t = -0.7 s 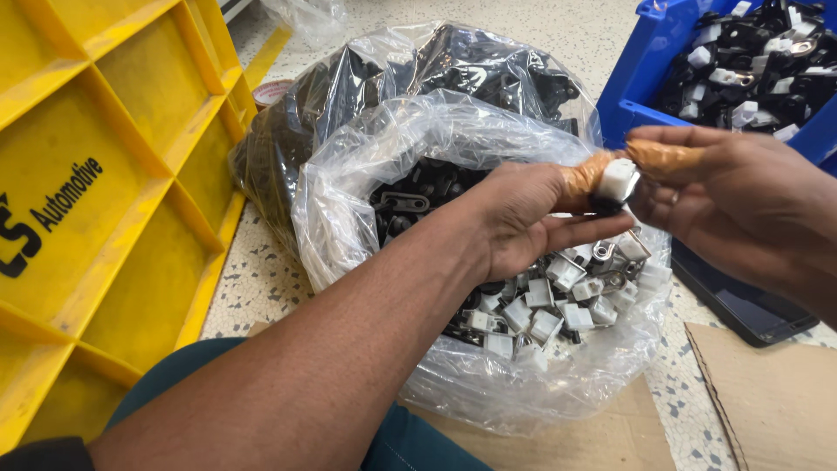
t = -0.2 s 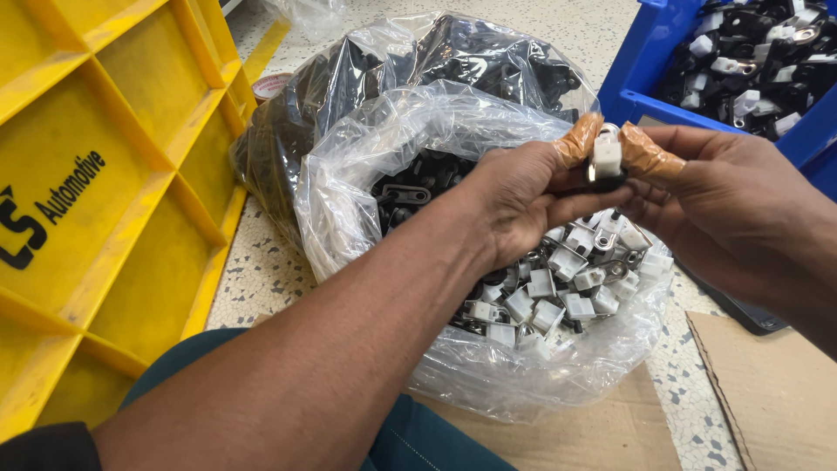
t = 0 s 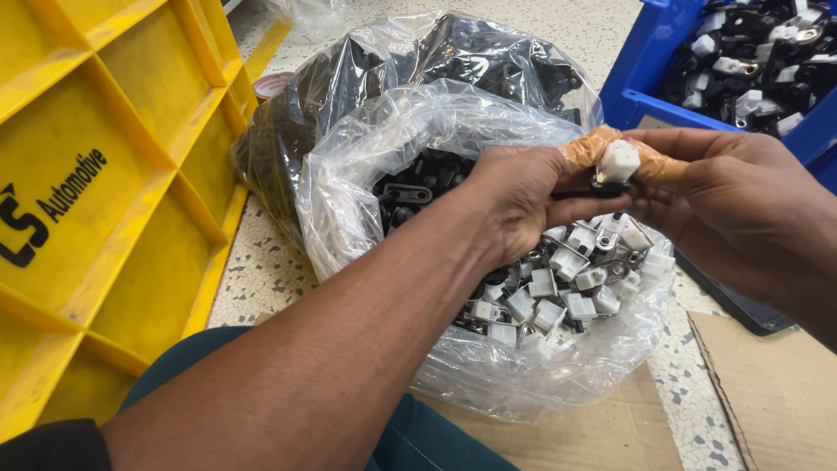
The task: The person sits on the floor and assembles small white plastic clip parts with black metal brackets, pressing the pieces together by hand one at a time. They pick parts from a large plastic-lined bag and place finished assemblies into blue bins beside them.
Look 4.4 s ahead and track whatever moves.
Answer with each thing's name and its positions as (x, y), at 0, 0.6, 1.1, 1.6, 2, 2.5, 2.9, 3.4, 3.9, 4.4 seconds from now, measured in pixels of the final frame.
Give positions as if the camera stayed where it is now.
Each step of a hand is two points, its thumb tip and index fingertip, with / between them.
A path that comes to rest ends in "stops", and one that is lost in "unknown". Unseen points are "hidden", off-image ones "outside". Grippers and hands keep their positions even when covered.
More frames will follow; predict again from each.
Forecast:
white clip and black bracket assembly: (615, 166) (638, 165) (644, 169) (651, 190) (623, 184) (592, 172) (622, 167) (630, 179) (631, 191) hidden
left hand: (598, 137)/(612, 156) (610, 138)/(623, 156) (625, 142)/(638, 158) (623, 159)/(636, 176) (611, 150)/(616, 179) (595, 188)/(595, 170) (614, 182)/(633, 185) (629, 200)/(641, 194) (597, 195)/(607, 181) (460, 224)/(466, 216)
right hand: (645, 155)/(616, 150) (656, 156)/(629, 140) (659, 120)/(622, 136) (641, 123)/(608, 138) (641, 143)/(617, 158) (664, 154)/(626, 180) (666, 154)/(643, 163) (655, 149)/(621, 171) (667, 168)/(639, 165) (613, 222)/(598, 193)

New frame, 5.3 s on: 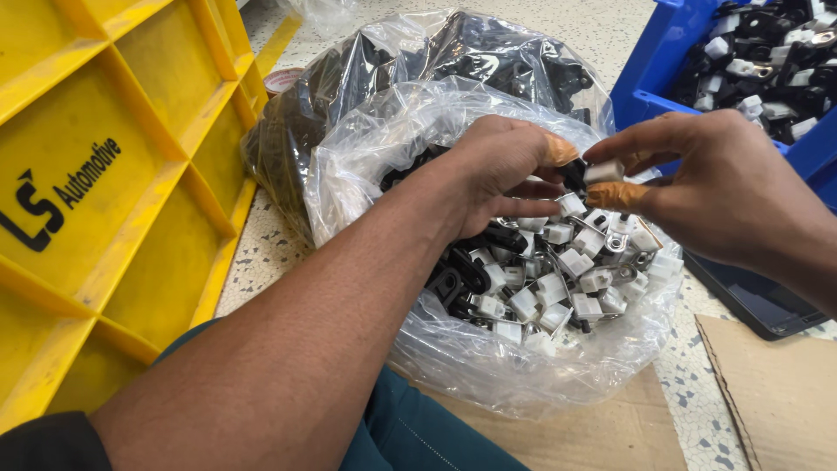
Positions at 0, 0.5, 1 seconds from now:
black bracket: (573, 174) (595, 135) (616, 155)
white plastic clip with metal tab: (603, 173) (624, 140) (629, 172)
left hand: (559, 157)/(574, 162) (578, 147)/(596, 138) (575, 148)/(590, 141)
right hand: (607, 201)/(607, 162) (641, 155)/(629, 138) (657, 155)/(629, 156)

